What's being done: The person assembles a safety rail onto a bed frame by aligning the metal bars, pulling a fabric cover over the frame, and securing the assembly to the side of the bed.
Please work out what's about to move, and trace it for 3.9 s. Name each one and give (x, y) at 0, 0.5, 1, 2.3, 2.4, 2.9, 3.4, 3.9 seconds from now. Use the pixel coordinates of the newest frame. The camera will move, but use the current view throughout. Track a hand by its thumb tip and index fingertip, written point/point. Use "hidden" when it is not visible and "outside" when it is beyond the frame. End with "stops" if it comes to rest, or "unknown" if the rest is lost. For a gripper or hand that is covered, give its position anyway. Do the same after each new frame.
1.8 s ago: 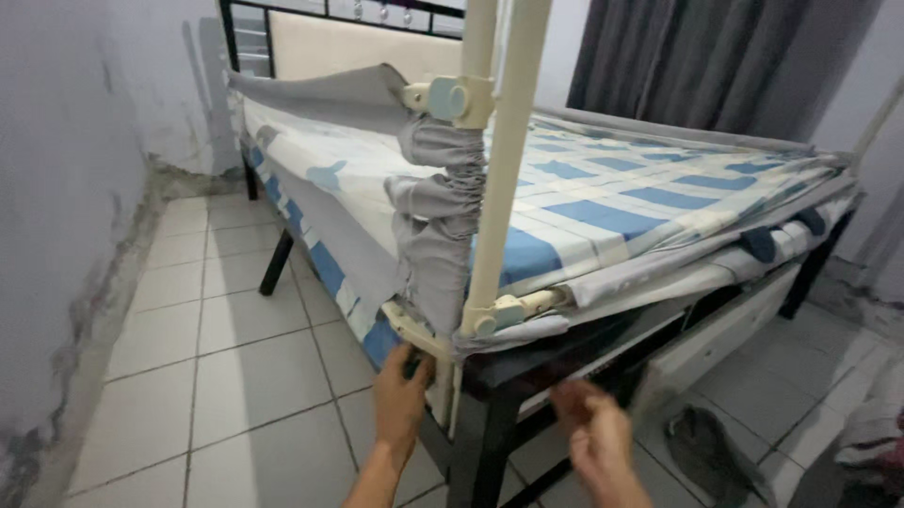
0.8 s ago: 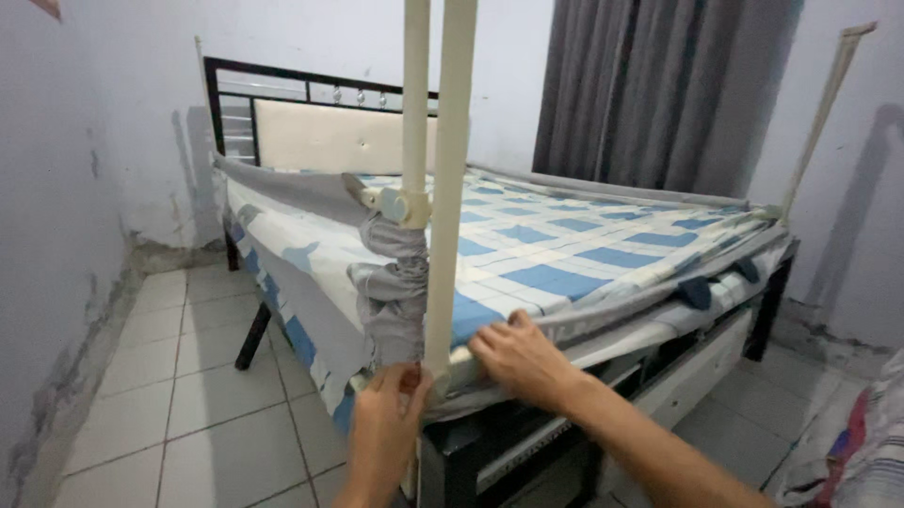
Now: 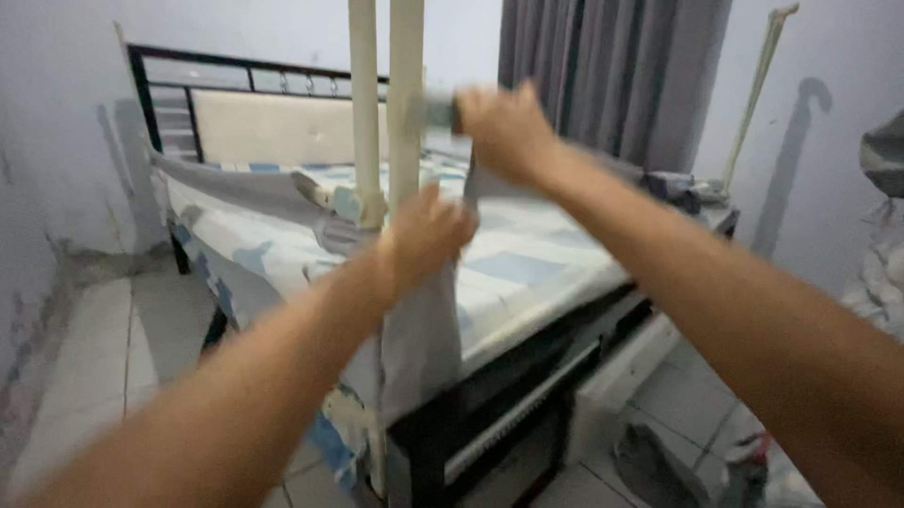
cream metal safety rail frame: (473, 116) (467, 203) (474, 191) (467, 195) stops
gray fabric rail cover: (424, 310) (415, 291) (447, 292) (411, 292) (410, 290) (406, 291) (406, 287) (453, 379)
left hand: (455, 254)/(454, 245) (470, 364)/(465, 338) (485, 248)/(484, 245) (476, 345)/(479, 337) (475, 344)/(477, 339) (470, 362)/(475, 345) (484, 360)/(490, 334) (486, 321)/(495, 302)
right hand: (463, 132)/(468, 119) (505, 308)/(497, 294) (523, 219)/(518, 221) (554, 359)/(507, 352) (552, 359)/(504, 353) (547, 368)/(505, 354) (528, 360)/(509, 341) (521, 371)/(505, 360)

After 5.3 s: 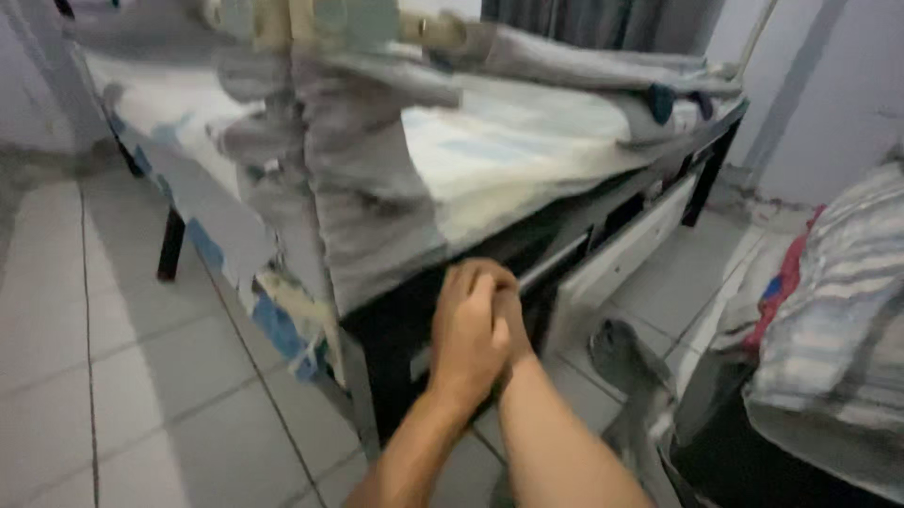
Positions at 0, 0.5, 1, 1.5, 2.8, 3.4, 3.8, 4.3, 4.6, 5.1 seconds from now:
left hand: (497, 303)/(507, 282) (447, 337)/(444, 322) (421, 333)/(439, 311) (420, 317)/(441, 295) (419, 304)/(431, 288) (420, 317)/(432, 303) (420, 319)/(433, 304) (416, 315)/(430, 298) (412, 317)/(427, 300) (426, 298)/(441, 284)
right hand: (497, 262)/(478, 242) (450, 312)/(452, 282) (470, 285)/(458, 278) (494, 296)/(468, 291) (531, 261)/(486, 261) (543, 266)/(493, 252) (542, 275)/(480, 264) (504, 279)/(470, 272) (511, 278)/(475, 277) (510, 284)/(482, 278)

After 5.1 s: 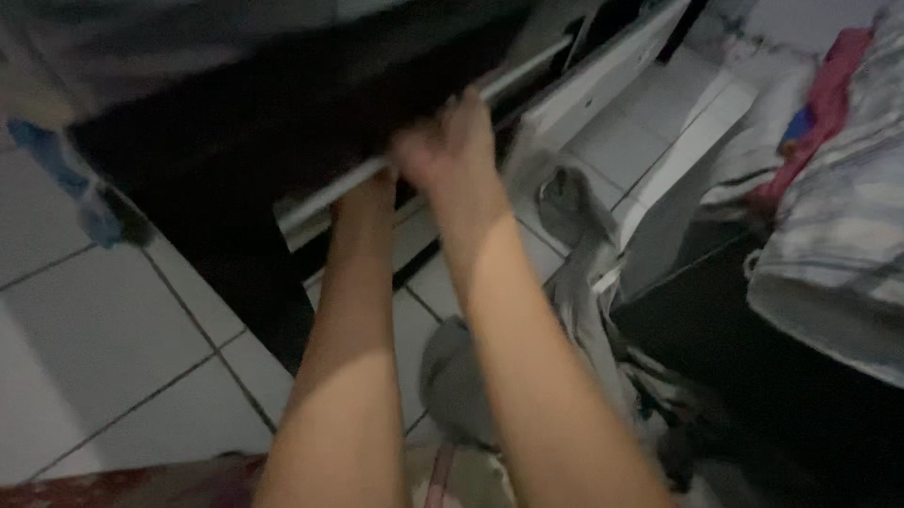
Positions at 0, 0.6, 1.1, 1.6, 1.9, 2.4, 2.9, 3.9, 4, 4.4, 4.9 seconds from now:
left hand: (325, 100)/(353, 80) (332, 127)/(360, 115) (331, 117)/(365, 94) (327, 115)/(351, 99) (331, 123)/(348, 109) (339, 115)/(371, 95) (341, 123)/(372, 105) (323, 128)/(348, 100) (322, 125)/(346, 100) (333, 117)/(356, 95) (337, 120)/(355, 102)
right hand: (462, 86)/(419, 77) (459, 81)/(407, 70) (449, 88)/(422, 95) (447, 101)/(416, 97) (449, 103)/(418, 89) (448, 107)/(428, 86) (442, 117)/(422, 95) (449, 117)/(428, 94) (448, 112)/(427, 90) (449, 113)/(445, 82) (434, 115)/(420, 90)

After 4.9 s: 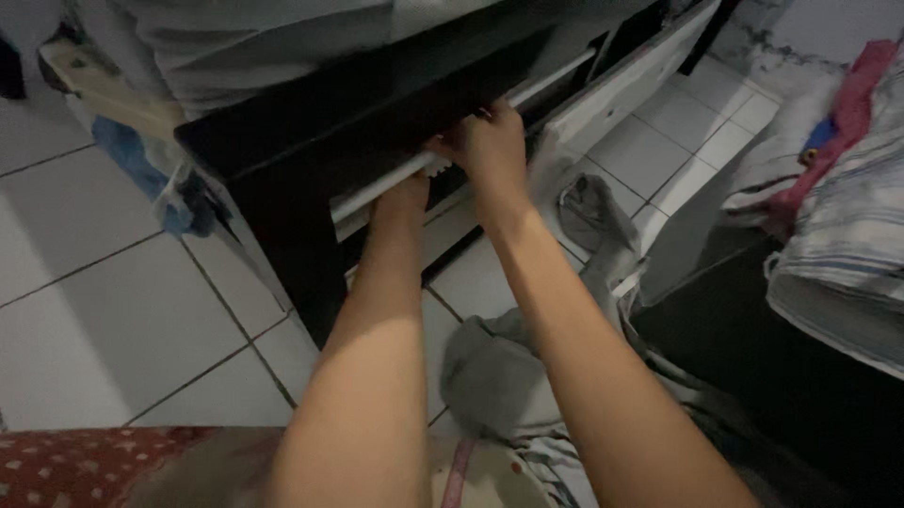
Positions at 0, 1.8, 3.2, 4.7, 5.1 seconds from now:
left hand: (371, 123)/(387, 107) (379, 126)/(394, 119) (420, 156)/(415, 148) (350, 120)/(375, 103) (345, 106)/(373, 90)
right hand: (463, 119)/(451, 95) (458, 114)/(449, 97) (443, 122)/(446, 115) (438, 128)/(438, 113) (437, 127)/(430, 126)

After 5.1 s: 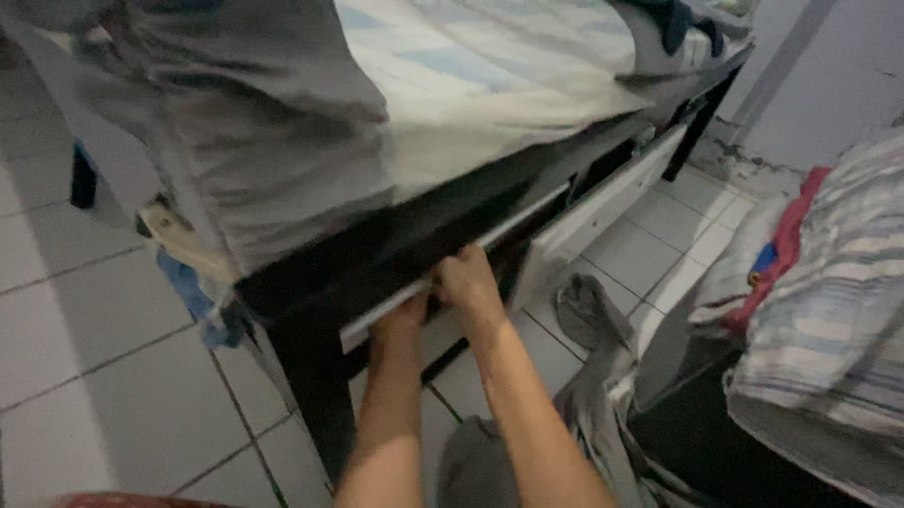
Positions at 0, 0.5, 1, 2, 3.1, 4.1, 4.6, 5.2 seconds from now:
left hand: (368, 249)/(391, 236) (380, 255)/(401, 250) (384, 274)/(410, 261) (393, 273)/(400, 269) (316, 363)/(350, 383) (216, 358)/(210, 361) (396, 324)/(417, 297) (450, 298)/(462, 293)
right hand: (440, 266)/(435, 263) (436, 260)/(420, 254) (427, 275)/(421, 265) (438, 271)/(442, 277) (426, 266)/(424, 246) (437, 267)/(431, 262) (433, 283)/(427, 276) (440, 266)/(434, 269)

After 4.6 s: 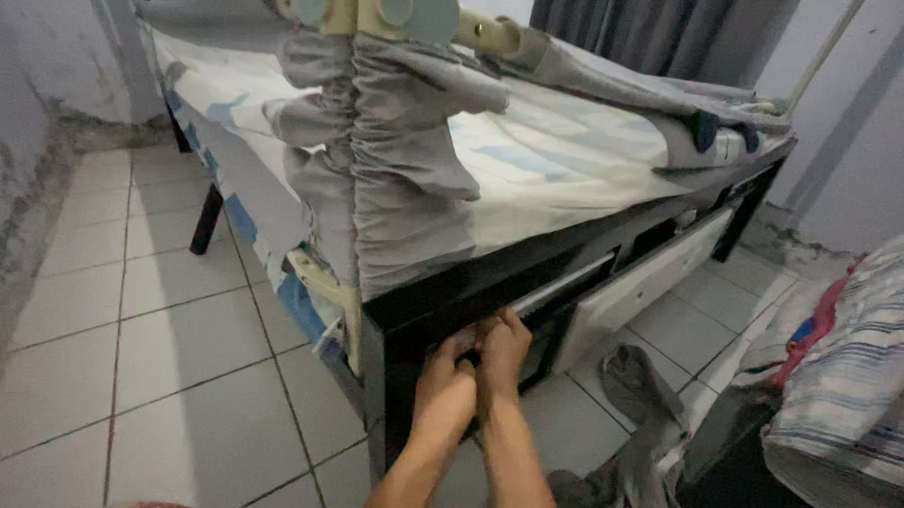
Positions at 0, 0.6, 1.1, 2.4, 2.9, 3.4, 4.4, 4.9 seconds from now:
left hand: (462, 352)/(477, 334) (501, 341)/(510, 340) (503, 319)/(508, 314) (486, 307)/(482, 306) (478, 306)/(474, 306) (473, 305)/(469, 307) (471, 302)/(465, 302) (479, 316)/(473, 316)
right hand: (488, 327)/(484, 320) (493, 315)/(488, 317) (495, 323)/(484, 323) (494, 306)/(497, 303) (512, 290)/(519, 274) (530, 283)/(528, 282) (493, 309)/(508, 294) (496, 301)/(505, 286)

